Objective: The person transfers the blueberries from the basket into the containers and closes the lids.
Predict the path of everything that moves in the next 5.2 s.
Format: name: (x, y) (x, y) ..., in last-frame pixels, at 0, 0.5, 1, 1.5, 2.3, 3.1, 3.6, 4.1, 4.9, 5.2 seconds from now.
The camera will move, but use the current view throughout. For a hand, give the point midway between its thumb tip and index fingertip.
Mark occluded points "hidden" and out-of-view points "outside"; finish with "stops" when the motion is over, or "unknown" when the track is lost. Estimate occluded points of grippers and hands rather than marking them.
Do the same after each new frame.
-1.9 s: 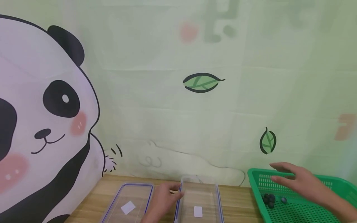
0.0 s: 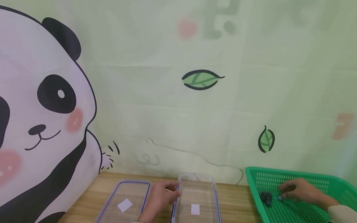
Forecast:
blueberry: (281, 198) (279, 194) (278, 189) (272, 165) (251, 167) (216, 191) (196, 212) (197, 215) (197, 218) (197, 218)

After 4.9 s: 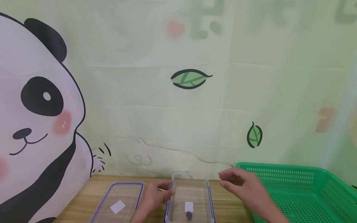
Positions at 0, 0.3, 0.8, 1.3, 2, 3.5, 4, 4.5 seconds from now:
blueberry: (258, 197) (258, 197) (258, 197) (258, 197) (258, 197) (253, 178) (249, 159) (242, 161)
right hand: (213, 175) (227, 167) (242, 161) (252, 160) (249, 180) (246, 172) (242, 156) (235, 158)

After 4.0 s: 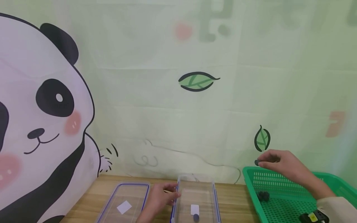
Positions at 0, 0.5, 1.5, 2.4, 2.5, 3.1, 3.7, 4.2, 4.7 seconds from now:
blueberry: (257, 162) (250, 165) (212, 188) (188, 219) (188, 219) hidden hidden hidden hidden
right hand: (250, 159) (242, 161) (209, 182) (186, 209) (186, 209) (189, 205) (214, 178) (229, 168) (246, 156)

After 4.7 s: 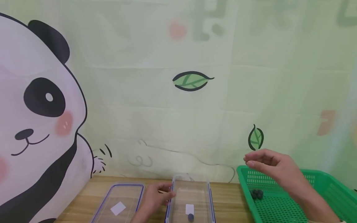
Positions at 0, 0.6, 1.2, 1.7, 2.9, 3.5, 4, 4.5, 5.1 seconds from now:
blueberry: (259, 196) (259, 196) (259, 196) (259, 196) (255, 182) (249, 161) (232, 172) (214, 185) (190, 213)
right hand: (240, 155) (246, 158) (248, 171) (250, 181) (248, 176) (242, 158) (226, 166) (210, 179) (188, 204)

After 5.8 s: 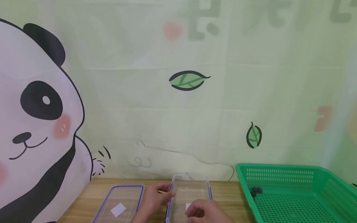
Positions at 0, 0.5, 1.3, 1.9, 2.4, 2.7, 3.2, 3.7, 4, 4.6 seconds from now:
blueberry: (254, 190) (254, 190) (254, 190) (254, 190) (254, 190) (254, 190) (254, 190) (252, 178) (250, 169) (235, 161)
right hand: (185, 208) (195, 190) (234, 156) (242, 154) (249, 167) (250, 176) (251, 184) unknown

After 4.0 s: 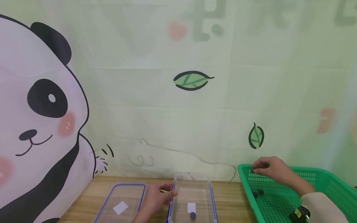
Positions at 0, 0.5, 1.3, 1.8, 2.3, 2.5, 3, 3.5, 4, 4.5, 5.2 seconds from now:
blueberry: (253, 170) (238, 161) (213, 180) (194, 201) (183, 218) (183, 218) (185, 218) (189, 218) stops
right hand: (244, 166) (232, 158) (208, 175) (191, 194) (181, 208) (180, 209) (180, 209) (192, 191) (211, 176) (233, 164) (248, 155)

